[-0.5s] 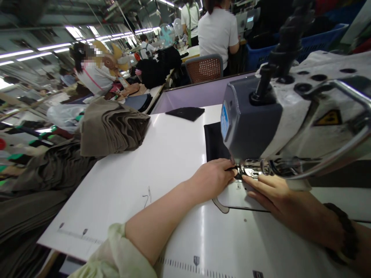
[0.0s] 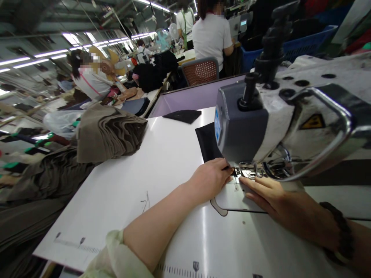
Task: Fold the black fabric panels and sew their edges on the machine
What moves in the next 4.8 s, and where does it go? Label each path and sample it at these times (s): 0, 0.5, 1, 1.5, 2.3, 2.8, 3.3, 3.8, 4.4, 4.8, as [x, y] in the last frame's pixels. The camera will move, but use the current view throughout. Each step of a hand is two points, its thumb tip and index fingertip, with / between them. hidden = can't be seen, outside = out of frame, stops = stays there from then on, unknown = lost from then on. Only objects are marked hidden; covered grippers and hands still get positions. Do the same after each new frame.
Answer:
black folded fabric panel: [212, 147] [212, 149] [203, 156] [202, 191] [199, 177] [200, 164] [197, 163] [186, 148] [212, 181] [221, 173]
left hand: [231, 178]/[230, 176] [232, 179]/[232, 174] [238, 190]/[231, 182] [240, 217]/[237, 215] [233, 198]/[236, 195] [230, 180]/[232, 179] [230, 178]/[231, 177] [180, 160]/[191, 137] [227, 222]/[228, 199] [242, 209]/[237, 187]
right hand: [249, 191]/[241, 179] [249, 194]/[240, 183] [252, 192]/[242, 183] [257, 221]/[253, 219] [251, 200]/[242, 192] [249, 196]/[241, 185] [249, 195]/[242, 186] [250, 195]/[242, 185] [253, 210]/[241, 199] [254, 213]/[242, 201]

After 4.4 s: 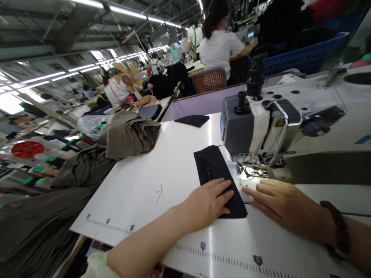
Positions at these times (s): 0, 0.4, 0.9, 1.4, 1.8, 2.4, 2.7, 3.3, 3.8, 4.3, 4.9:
black folded fabric panel: [218, 176] [226, 168] [225, 163] [225, 159] [224, 159] [224, 158] [224, 163] [221, 152] [219, 145] [219, 147] [208, 159]
left hand: [230, 211]/[232, 192] [244, 200]/[240, 182] [242, 192]/[241, 177] [241, 189]/[240, 176] [241, 189]/[240, 175] [239, 187]/[239, 174] [240, 194]/[241, 192] [238, 180]/[239, 179] [236, 175]/[238, 171] [237, 176]/[239, 172] [237, 182]/[233, 179]
right hand: [253, 199]/[244, 192] [254, 201]/[244, 193] [250, 192]/[241, 184] [249, 192]/[240, 183] [250, 191]/[240, 184] [248, 190]/[240, 181] [254, 198]/[249, 196] [252, 186]/[244, 180] stops

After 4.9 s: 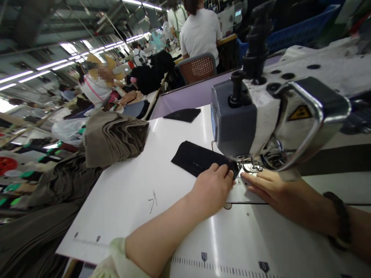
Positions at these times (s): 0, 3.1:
black folded fabric panel: [202, 161] [194, 154]
left hand: [236, 181]/[231, 177] [215, 188]/[222, 178]
right hand: [250, 184]/[242, 177] [302, 166]/[304, 176]

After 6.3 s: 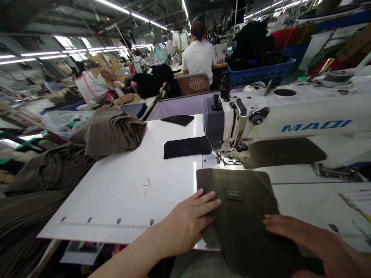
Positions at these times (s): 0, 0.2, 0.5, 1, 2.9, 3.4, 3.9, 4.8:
black fabric panel with olive reverse side: [243, 216] [227, 206] [220, 191] [216, 193] stops
left hand: [209, 225]/[217, 223] [189, 210]/[199, 211] [185, 190]/[191, 194] [185, 194]/[188, 186] [185, 195]/[187, 183] [186, 197]/[186, 186] [185, 190]/[192, 183] [209, 196]/[211, 180]

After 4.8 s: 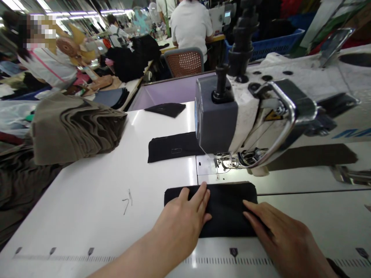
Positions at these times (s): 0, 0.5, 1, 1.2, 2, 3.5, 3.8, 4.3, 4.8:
black fabric panel with olive reverse side: [212, 209] [212, 210] [212, 210] [212, 210] [214, 211] [205, 171] [207, 169] [207, 164] [207, 162]
left hand: [205, 213]/[208, 190] [206, 215]/[208, 191] [206, 215]/[208, 191] [206, 214]/[208, 191] [212, 215]/[210, 192] [206, 169]/[200, 151] [218, 181]/[212, 161] [216, 175]/[211, 160] [216, 174]/[211, 160]
right hand: [251, 214]/[242, 204] [251, 216]/[242, 207] [250, 209]/[242, 203] [250, 208]/[244, 203] [231, 215]/[224, 197] [232, 200]/[219, 189] [233, 196]/[222, 186] [230, 193]/[222, 180] [229, 192]/[222, 179]

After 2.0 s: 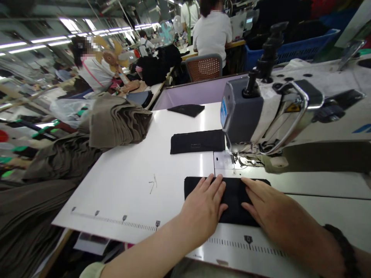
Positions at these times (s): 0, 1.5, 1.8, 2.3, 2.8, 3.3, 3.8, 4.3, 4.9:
black fabric panel with olive reverse side: [230, 200] [223, 165] [224, 163] [225, 159] [224, 157] [221, 154] [220, 148] [217, 141] [207, 146]
left hand: [228, 204]/[226, 184] [222, 164]/[218, 147] [235, 175]/[229, 156] [232, 170]/[228, 156] [233, 169]/[228, 156] [236, 180]/[234, 176] [235, 177]/[232, 176] [230, 165]/[232, 164] [234, 173]/[231, 170]
right hand: [247, 203]/[240, 189] [248, 191]/[236, 181] [249, 188]/[239, 179] [247, 185]/[239, 174] [246, 185]/[238, 172] [248, 189]/[240, 180] [245, 184]/[238, 175] [242, 182]/[237, 167] [245, 181]/[239, 167]

